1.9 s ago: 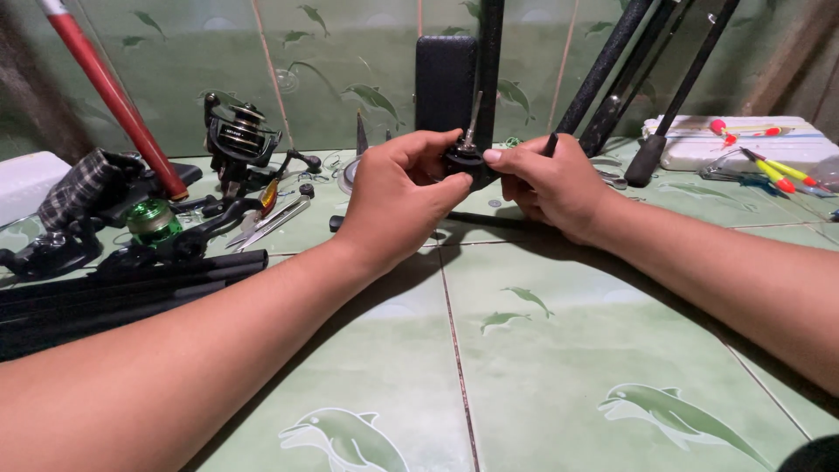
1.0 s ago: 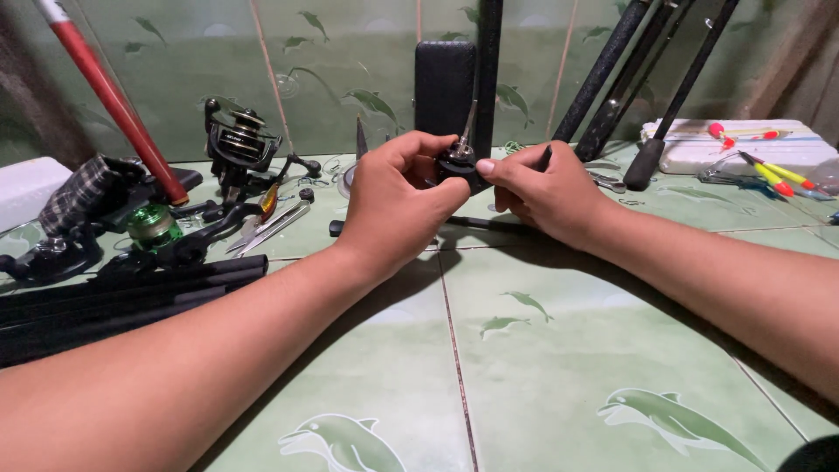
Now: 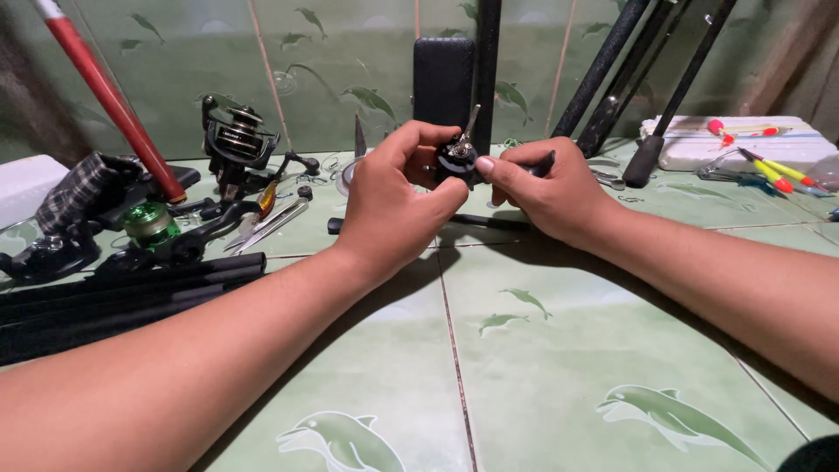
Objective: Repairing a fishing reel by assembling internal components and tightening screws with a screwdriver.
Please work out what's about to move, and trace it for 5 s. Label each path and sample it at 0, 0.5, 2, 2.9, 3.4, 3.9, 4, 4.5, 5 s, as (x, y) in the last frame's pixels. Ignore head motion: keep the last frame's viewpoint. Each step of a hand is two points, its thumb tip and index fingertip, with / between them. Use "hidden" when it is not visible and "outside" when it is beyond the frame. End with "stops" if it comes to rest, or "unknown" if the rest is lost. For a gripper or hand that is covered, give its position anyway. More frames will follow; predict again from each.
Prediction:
black fishing reel body with shaft: (458, 163) (456, 162) (450, 141) (446, 148) (427, 134) (423, 134) (415, 142) (361, 134) (378, 137)
left hand: (453, 183)/(466, 131) (451, 183)/(464, 130) (448, 174)/(428, 107) (444, 174)/(425, 146) (425, 159)/(397, 113) (438, 151)/(420, 110) (432, 141)/(416, 116) (380, 112)/(375, 113) (397, 122)/(393, 124)
right hand: (485, 165)/(496, 201) (482, 166)/(494, 197) (499, 133)/(505, 95) (495, 136)/(510, 92) (478, 161)/(505, 147) (469, 177)/(500, 174) (469, 170)/(485, 168) (521, 128)/(514, 117) (505, 187)/(473, 184)

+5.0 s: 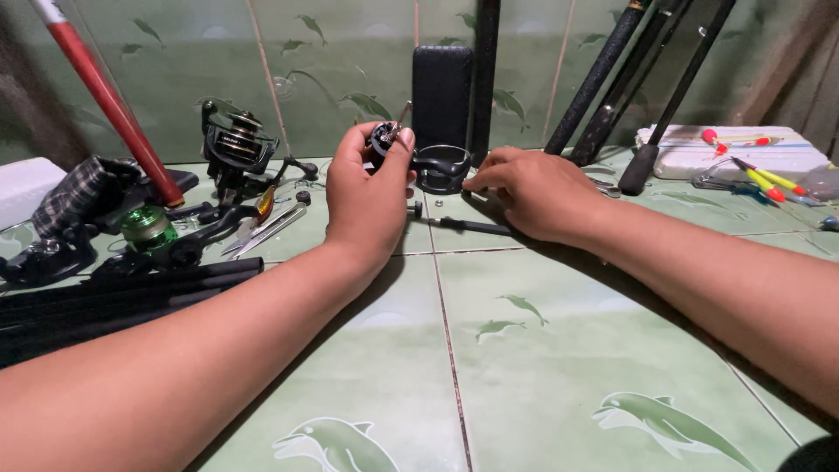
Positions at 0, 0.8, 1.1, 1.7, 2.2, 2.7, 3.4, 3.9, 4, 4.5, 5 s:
black fishing reel body with shaft: (385, 146) (389, 148) (390, 149) (412, 155) (425, 166) (428, 171) (425, 167) (436, 168) (437, 169) (427, 165) (441, 166)
small metal ring washer: hidden hidden (500, 116) (515, 119) (500, 124) (495, 129) (490, 135) (472, 157) (469, 159) stops
left hand: (404, 131)/(400, 133) (408, 135)/(404, 138) (409, 135)/(405, 139) (433, 148)/(428, 144) (451, 160)/(430, 164) (460, 170)/(436, 171) (461, 176)/(437, 161) (463, 187)/(442, 141) (464, 188)/(446, 141) (456, 179)/(434, 138) (469, 191)/(447, 133)
right hand: (509, 195)/(477, 192) (488, 202)/(487, 201) (513, 137)/(505, 119) (514, 133)/(513, 103) (499, 136)/(503, 110) (493, 138)/(500, 109) (487, 142)/(489, 122) (482, 151)/(485, 145) (477, 151)/(483, 148) (506, 134)/(503, 130) (477, 157)/(476, 148)

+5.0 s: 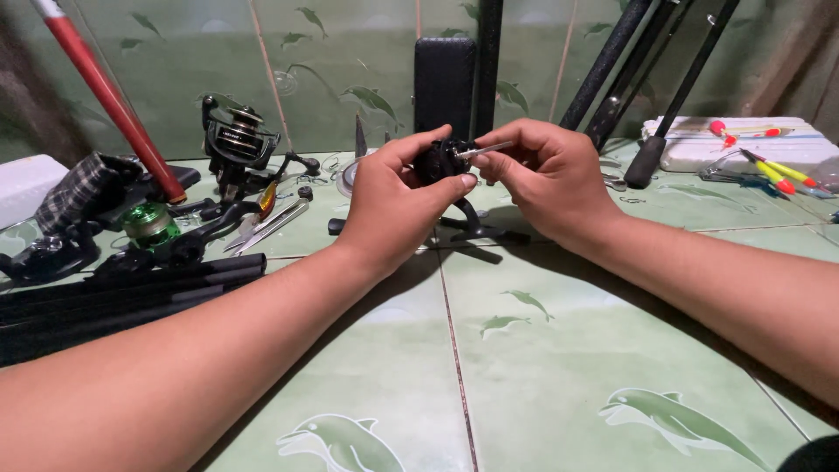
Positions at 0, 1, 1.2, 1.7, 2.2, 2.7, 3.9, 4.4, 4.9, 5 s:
left hand: (468, 186)/(446, 128) (457, 189)/(446, 131) (456, 191)/(446, 130) (457, 190)/(447, 126) (455, 193)/(452, 133) (438, 175)/(457, 135) (445, 157)/(459, 135) (436, 148)/(445, 138) (438, 154)/(456, 135) (443, 155)/(461, 130)
right hand: (476, 151)/(476, 143) (478, 156)/(473, 159) (477, 158)/(475, 164) (473, 159)/(471, 163) (470, 164)/(468, 158) (468, 170)/(469, 160) (478, 153)/(473, 147) stops

